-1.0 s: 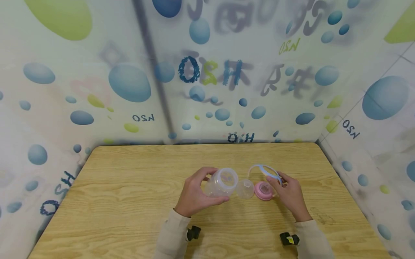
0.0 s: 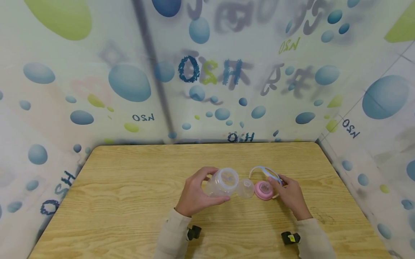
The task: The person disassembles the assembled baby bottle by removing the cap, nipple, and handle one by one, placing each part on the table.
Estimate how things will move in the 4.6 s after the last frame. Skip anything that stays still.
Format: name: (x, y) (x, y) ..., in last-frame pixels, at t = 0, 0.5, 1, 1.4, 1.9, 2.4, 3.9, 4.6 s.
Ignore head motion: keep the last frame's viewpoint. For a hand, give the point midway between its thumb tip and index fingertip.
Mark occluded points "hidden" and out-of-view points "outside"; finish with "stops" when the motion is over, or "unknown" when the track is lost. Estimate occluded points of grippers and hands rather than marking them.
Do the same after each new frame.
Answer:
right hand: (270, 176) (272, 177) (272, 178) (271, 178) (274, 167) (237, 178) (227, 182) (226, 185)

